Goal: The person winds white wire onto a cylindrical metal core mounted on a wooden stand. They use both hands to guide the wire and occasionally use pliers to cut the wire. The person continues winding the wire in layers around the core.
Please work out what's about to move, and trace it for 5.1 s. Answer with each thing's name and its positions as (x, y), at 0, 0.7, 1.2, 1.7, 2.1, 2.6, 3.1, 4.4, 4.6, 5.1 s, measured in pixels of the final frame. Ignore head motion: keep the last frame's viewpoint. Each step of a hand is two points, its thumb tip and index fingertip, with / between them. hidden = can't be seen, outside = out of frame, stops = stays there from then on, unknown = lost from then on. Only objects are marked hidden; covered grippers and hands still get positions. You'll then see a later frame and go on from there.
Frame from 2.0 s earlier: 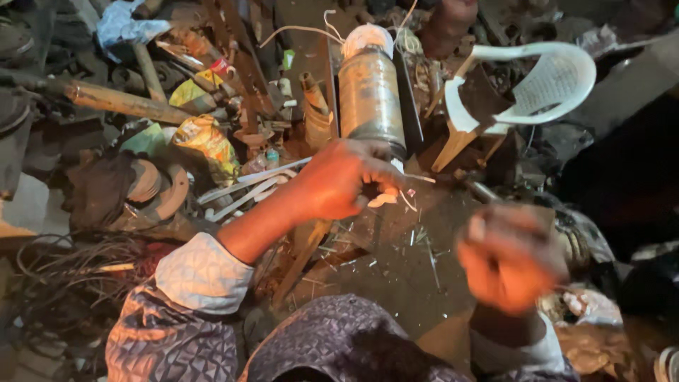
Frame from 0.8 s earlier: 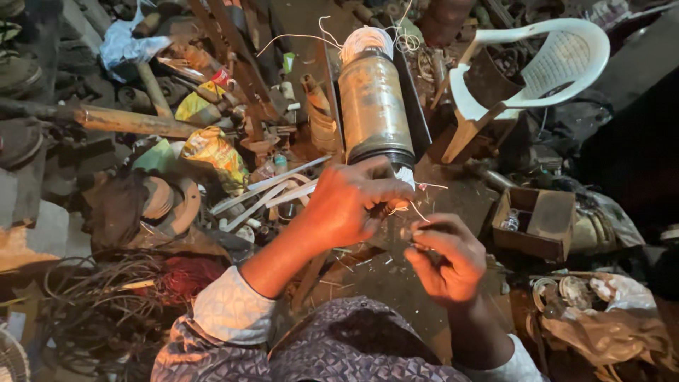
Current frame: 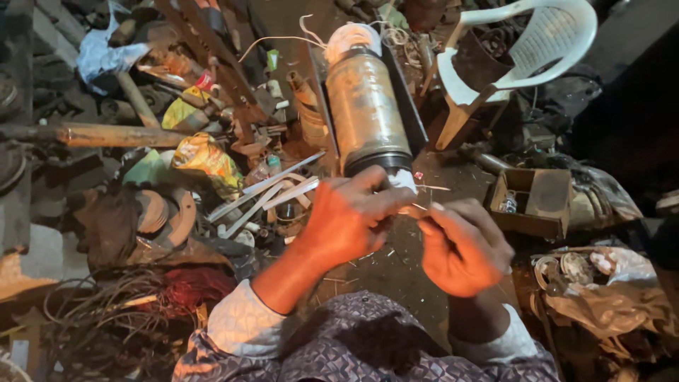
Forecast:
small metal blade: (437, 225) (426, 216) (443, 236) (432, 186) (430, 187) (428, 188) hidden (443, 206) (424, 195) (382, 235)
white winding wire ends: (418, 206) (420, 210) (434, 188) (425, 190) (428, 195) (415, 192) (428, 197) (421, 192) (414, 197) (420, 193)
left hand: (386, 225)/(414, 195) (388, 232)/(411, 199) (412, 196)/(424, 175) (403, 194)/(424, 182) (411, 196)/(419, 184) (404, 195)/(418, 181) (408, 193)/(419, 186) (399, 195)/(416, 182) (394, 196)/(415, 182) (401, 198)/(419, 180)
right hand: (423, 213)/(434, 205) (438, 232)/(448, 219) (454, 196)/(457, 180) (429, 198)/(439, 177) (487, 199)/(494, 192) (420, 195)/(431, 177) (474, 200)/(487, 180) (427, 210)/(434, 192) (420, 201)/(428, 188) (553, 210)/(566, 192)

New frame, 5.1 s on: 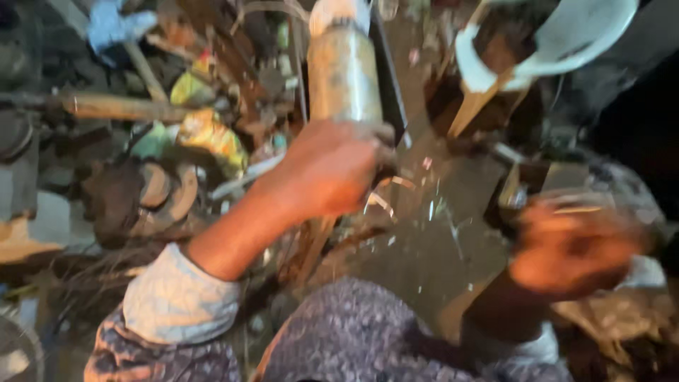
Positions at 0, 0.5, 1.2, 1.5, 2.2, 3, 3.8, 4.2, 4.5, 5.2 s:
small metal blade: (352, 227) (302, 268) outside hidden hidden hidden hidden hidden hidden hidden
white winding wire ends: (393, 187) hidden hidden hidden (414, 201) (421, 196) (425, 202) (415, 207) stops
left hand: (371, 191)/(393, 172) (320, 282)/(313, 251) outside outside (392, 229)/(409, 205) (402, 216)/(405, 194) (393, 217)/(413, 192) (387, 219)/(412, 192) (392, 221)/(403, 203) (393, 219)/(406, 201)
right hand: (537, 214)/(555, 196) (372, 272)/(370, 266) (284, 280)/(279, 276) (327, 280)/(319, 274) (424, 210)/(437, 197) (426, 205)/(435, 198) (441, 205)/(444, 194) (422, 211)/(432, 207) (432, 201)/(427, 207) (419, 212)/(423, 210)

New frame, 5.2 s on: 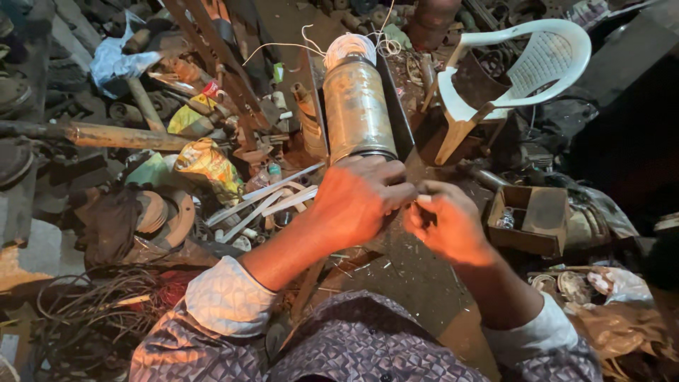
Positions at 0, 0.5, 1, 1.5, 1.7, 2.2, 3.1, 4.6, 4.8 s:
red-handled pliers: hidden hidden hidden hidden hidden hidden hidden (422, 230) (419, 215)
left hand: (397, 210)/(408, 193) (396, 211)/(409, 193) (393, 208)/(405, 193) (399, 211)/(412, 195) (394, 217)/(409, 194) (400, 205)/(416, 175) outside (382, 213)/(400, 185) (375, 220)/(398, 188)
right hand: (417, 210)/(420, 208) (417, 202)/(425, 198) (420, 209)/(433, 197) (418, 205)/(418, 202) (424, 203)/(431, 193) (413, 190)/(406, 183) (298, 274)/(296, 276) (481, 254)/(451, 234) (473, 235)/(442, 214)

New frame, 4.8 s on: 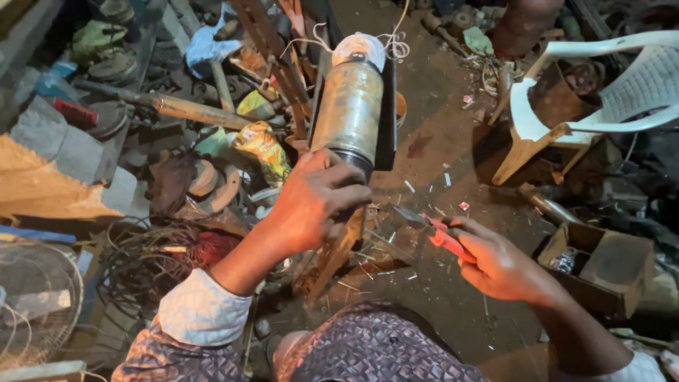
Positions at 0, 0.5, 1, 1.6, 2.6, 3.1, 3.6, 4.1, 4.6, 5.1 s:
red-handled pliers: (437, 232) (426, 224) (422, 236) (426, 224) (416, 237) (404, 265) (432, 243) (430, 247) (407, 262) (413, 262)
left hand: (341, 223)/(366, 194) (349, 218)/(370, 194) (346, 224)/(373, 197) (351, 217)/(373, 192) (352, 221)/(370, 194) (351, 213)/(370, 195) (352, 214)/(367, 196) (353, 213)/(367, 196) (352, 213)/(370, 195) (364, 211)/(373, 196)
right hand: (466, 265)/(435, 234) (455, 252)/(429, 227) (444, 273)/(432, 222) (445, 262)/(441, 216) (432, 277)/(434, 224) (433, 314)/(412, 301) (448, 277)/(443, 251) (447, 267)/(442, 251) (432, 311)/(416, 301) (395, 295)/(404, 264)

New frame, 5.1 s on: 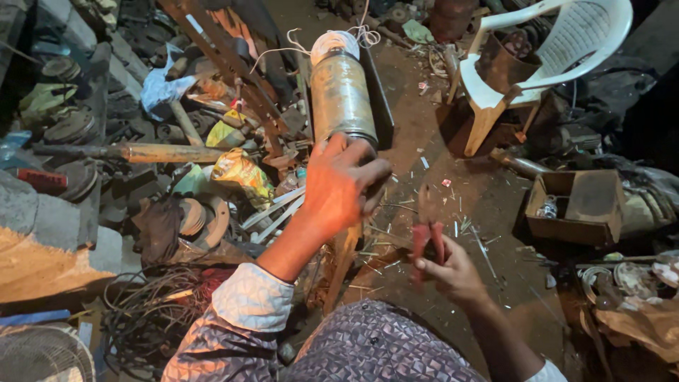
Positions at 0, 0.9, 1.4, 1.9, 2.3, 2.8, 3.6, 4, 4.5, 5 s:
red-handled pliers: (428, 231) (405, 202) (405, 204) (420, 237) (248, 298) outside hidden hidden hidden hidden
black insulating tape: hidden hidden hidden hidden hidden hidden (413, 179) (388, 157) (356, 144) (358, 149)
white winding wire ends: (394, 178) hidden hidden hidden hidden hidden hidden (372, 151) (354, 145) hidden
left hand: (381, 185)/(388, 168) (390, 177)/(391, 159) (390, 174)/(386, 162) (367, 227)/(350, 183) (248, 299)/(231, 294) outside (358, 202)/(359, 176) (365, 158)/(362, 143) (346, 153)/(345, 148) (349, 153)/(348, 150)
right hand: (421, 265)/(419, 237) (400, 251)/(398, 205) (399, 244)/(393, 213) (407, 251)/(399, 236) (279, 322)/(262, 301) (306, 282)/(288, 265) (415, 192)/(409, 188) (381, 170)/(372, 157) (370, 151)/(367, 152) (371, 143)/(373, 155)

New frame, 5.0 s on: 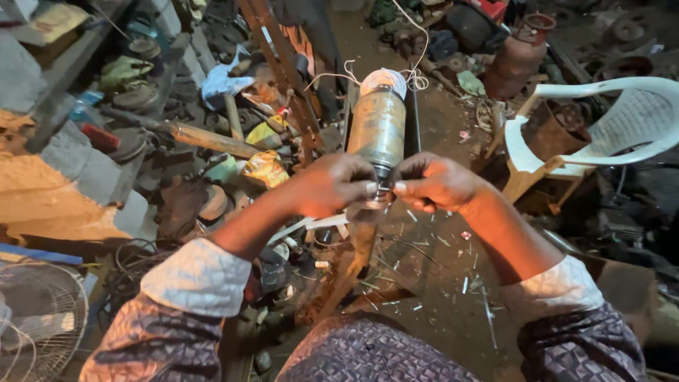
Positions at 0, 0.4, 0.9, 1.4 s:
left hand: (374, 191)/(375, 187) (370, 189)/(373, 176) (389, 187)/(379, 191) (385, 187)/(379, 179)
right hand: (398, 186)/(397, 197) (397, 182)/(394, 190) (397, 190)/(397, 195) (399, 187)/(395, 180)

